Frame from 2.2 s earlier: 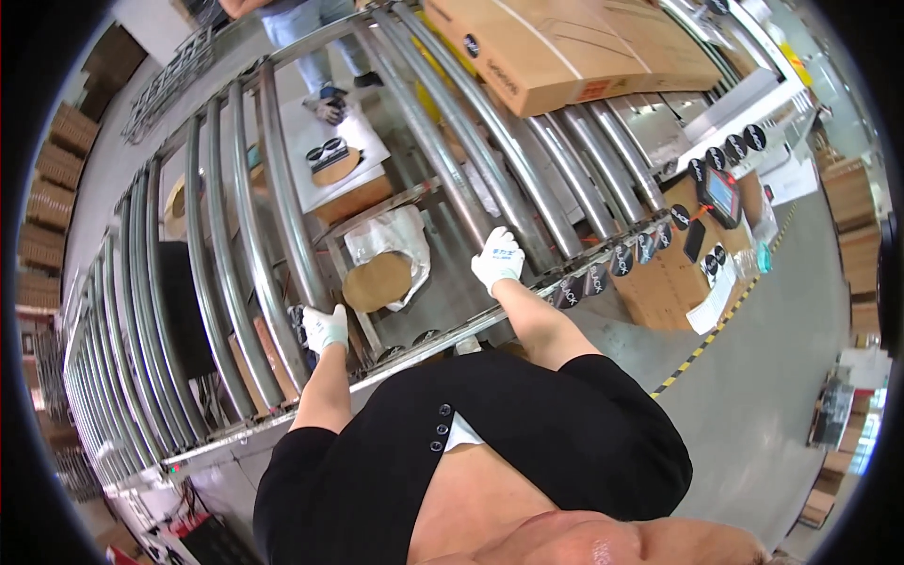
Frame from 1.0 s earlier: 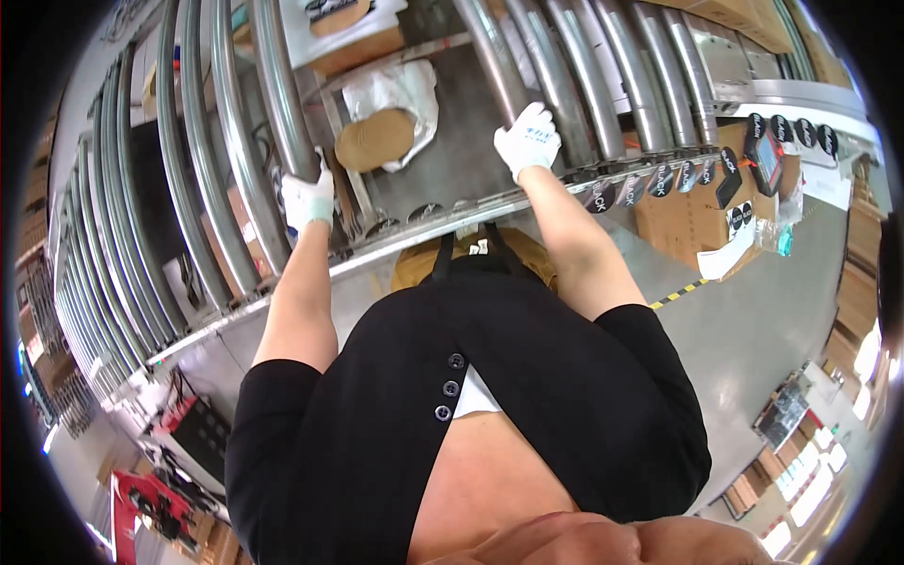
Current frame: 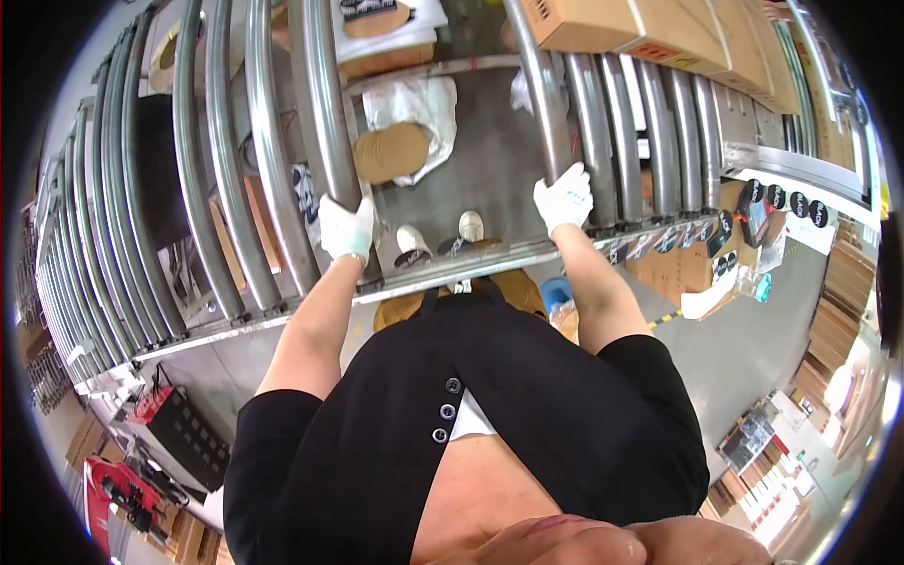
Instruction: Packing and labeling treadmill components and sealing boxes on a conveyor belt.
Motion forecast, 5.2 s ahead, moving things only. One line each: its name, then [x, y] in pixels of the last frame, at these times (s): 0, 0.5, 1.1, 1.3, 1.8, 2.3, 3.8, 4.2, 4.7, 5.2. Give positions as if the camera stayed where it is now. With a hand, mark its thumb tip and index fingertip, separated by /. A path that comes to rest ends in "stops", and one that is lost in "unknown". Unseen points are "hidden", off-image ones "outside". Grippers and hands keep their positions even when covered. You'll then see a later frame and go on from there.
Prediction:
blue and orange tape dispenser: hidden hidden hidden hidden hidden hidden hidden [652, 14] [804, 116] [562, 2]
left hand: [367, 195]/[324, 194] [358, 186]/[319, 183] [352, 187]/[318, 188] [354, 185]/[319, 183] [353, 146]/[316, 115] [492, 34]/[515, 29] [493, 37]/[520, 39] [493, 37]/[519, 36] [380, 152]/[374, 128] [337, 105]/[377, 111]
right hand: [547, 179]/[583, 165] [534, 171]/[571, 155] [536, 163]/[559, 149] [535, 165]/[561, 154] [532, 170]/[565, 155] [530, 172]/[565, 157] [479, 59]/[460, 56] [499, 90]/[481, 81] [581, 141]/[555, 126] [489, 54]/[493, 11]

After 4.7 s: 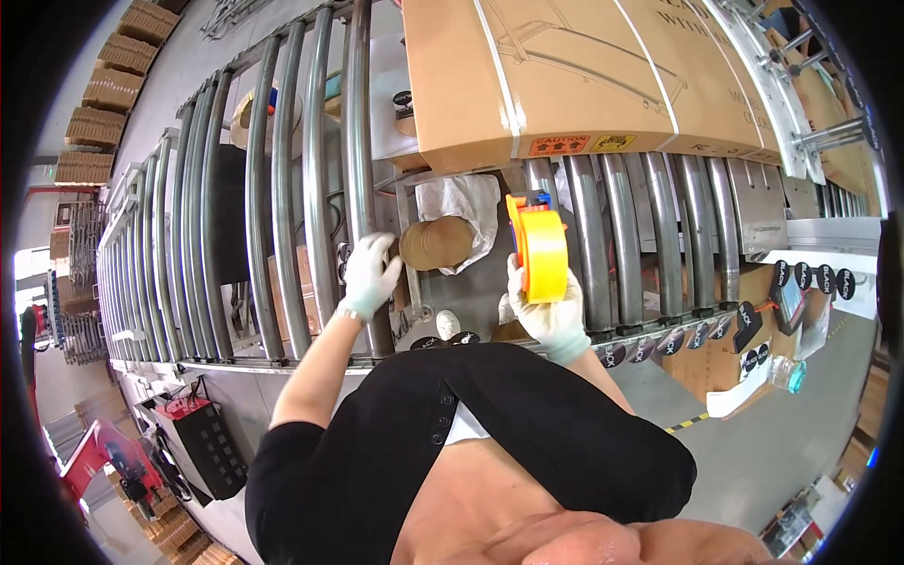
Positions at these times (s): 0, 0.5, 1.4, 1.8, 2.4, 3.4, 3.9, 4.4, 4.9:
large cardboard treadmill box: [600, 73] [600, 73] [600, 73] [600, 73] [600, 73] [600, 73] [600, 73] [600, 73] [455, 121]
blue and orange tape dispenser: [538, 247] [390, 199] [364, 204] [374, 25] [401, 27] hidden hidden hidden hidden
left hand: [397, 259]/[392, 239] [351, 226]/[384, 231] [374, 131]/[368, 135] [406, 10]/[403, 14] [414, 22]/[391, 14] [403, 126]/[379, 107] [395, 131]/[374, 113] [396, 131]/[373, 115] [376, 137]/[357, 122]
right hand: [556, 255]/[530, 242] [456, 189]/[459, 147] [442, 266]/[457, 211] [433, 134]/[460, 108] [438, 84]/[452, 74] [439, 260]/[444, 248] [398, 224]/[399, 221] [439, 201]/[434, 201] [508, 241]/[497, 240]

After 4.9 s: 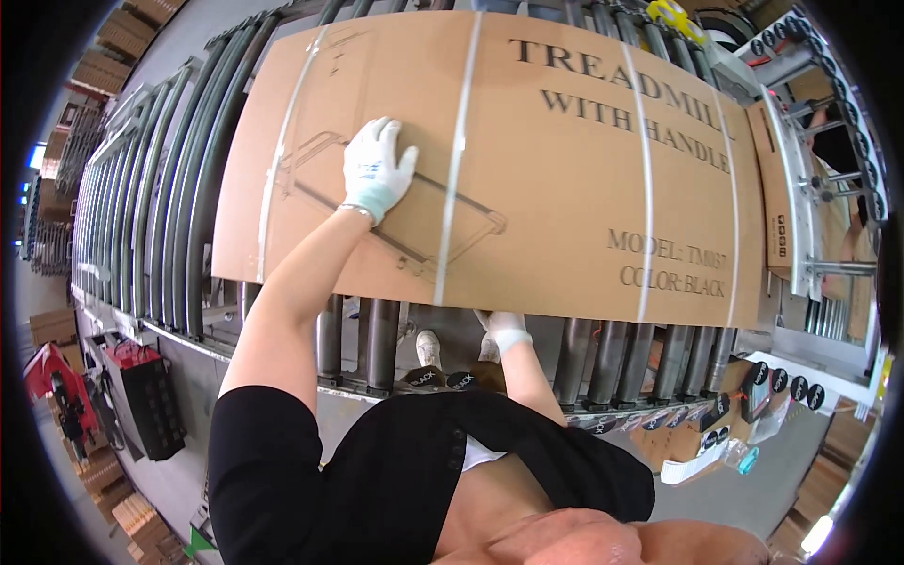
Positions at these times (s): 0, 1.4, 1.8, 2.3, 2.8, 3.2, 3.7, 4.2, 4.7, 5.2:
large cardboard treadmill box: [508, 162] [543, 194] [544, 189] [524, 195] stops
blue and orange tape dispenser: hidden [638, 93] hidden hidden hidden [565, 327] [640, 421] [588, 269] [596, 257] [573, 166]
left hand: [411, 149]/[395, 124] [567, 282]/[554, 237] [586, 315]/[569, 259] [580, 314]/[572, 267] [579, 317]/[576, 276] [584, 314]/[579, 268] [583, 290]/[582, 278] [592, 205]/[601, 221] [559, 71]/[550, 71] [572, 32]/[554, 13]
right hand: [508, 288]/[496, 282] [675, 287]/[660, 306] [671, 296]/[664, 301] [557, 297]/[556, 297] [561, 303]/[547, 301] [560, 310]/[547, 304] [624, 403]/[605, 402] [602, 308]/[641, 269] [604, 284]/[603, 240] [603, 151]/[607, 146]

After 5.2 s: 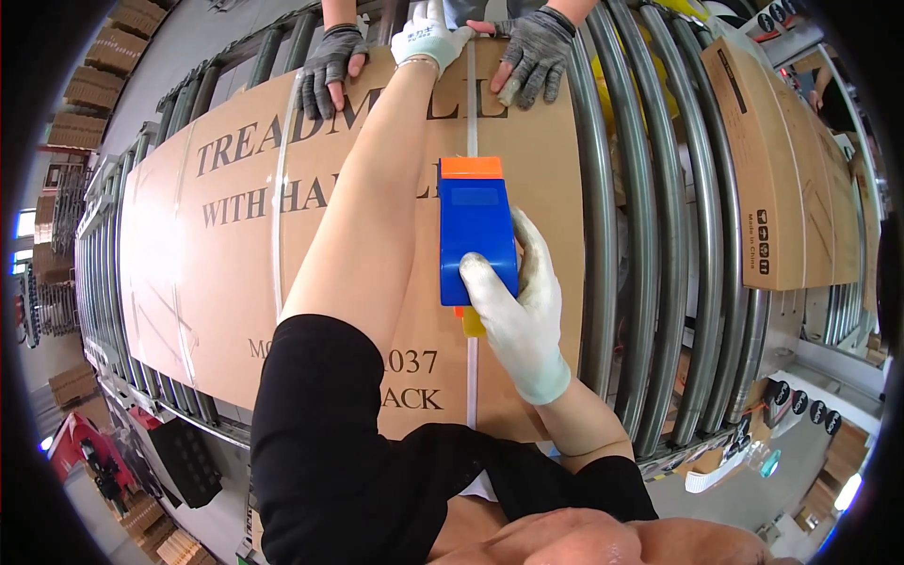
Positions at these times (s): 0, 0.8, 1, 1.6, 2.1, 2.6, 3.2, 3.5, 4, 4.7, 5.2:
large cardboard treadmill box: [353, 233] [353, 233] [353, 233] [353, 233] [353, 233] [316, 329] [303, 301] [265, 282] [226, 283] [184, 297] [162, 299]
blue and orange tape dispenser: [475, 237] outside [446, 526] hidden hidden hidden hidden hidden hidden hidden hidden
round BLACK label sticker: [477, 450] [477, 450] [477, 450] [477, 450] [477, 450] [471, 445] [566, 362] [468, 268] [358, 219] [266, 236] [221, 239]
left hand: [467, 25]/[440, 7] [438, 323]/[397, 288] [444, 325]/[405, 288] [434, 337]/[401, 298] [431, 327]/[402, 299] [555, 418]/[569, 404] [470, 419]/[495, 401] [414, 419]/[434, 401] [354, 413]/[371, 397] [282, 393]/[290, 371] [240, 366]/[237, 343]
right hand: [467, 260]/[505, 214] [464, 495]/[492, 444] [467, 466]/[491, 419] [466, 378]/[471, 356] [473, 393]/[487, 369] [479, 415]/[484, 399] [556, 317]/[568, 286] [465, 232]/[459, 192] [367, 196]/[401, 144] [253, 255]/[296, 211] [213, 261]/[240, 214]

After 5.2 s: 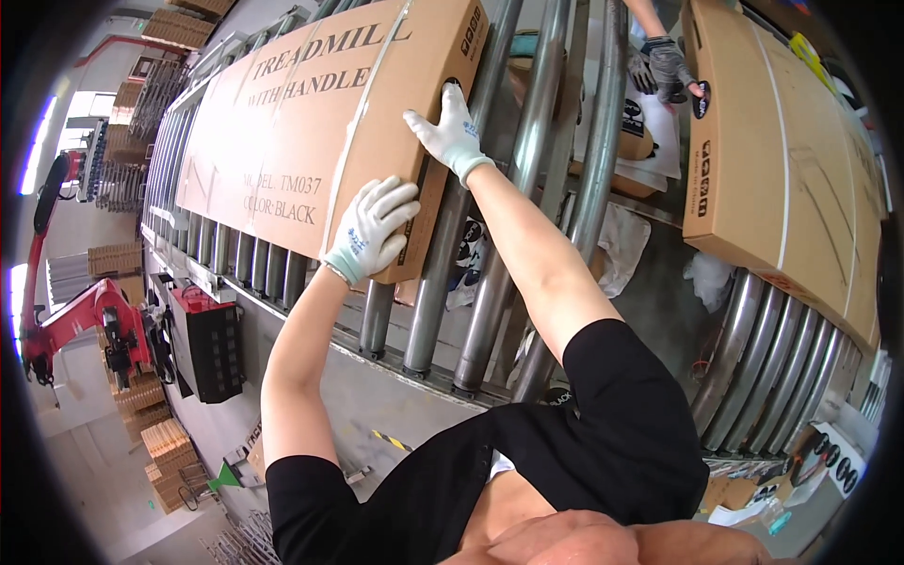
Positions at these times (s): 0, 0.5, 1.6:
large cardboard treadmill box: [318, 134] [282, 131] [218, 160]
round BLACK label sticker: [452, 89] [381, 95] [273, 120]
left hand: [398, 234]/[413, 205] [345, 214]/[347, 181] [573, 324]/[546, 269]
right hand: [407, 117]/[451, 87] [351, 123]/[390, 93] [671, 353]/[708, 328]

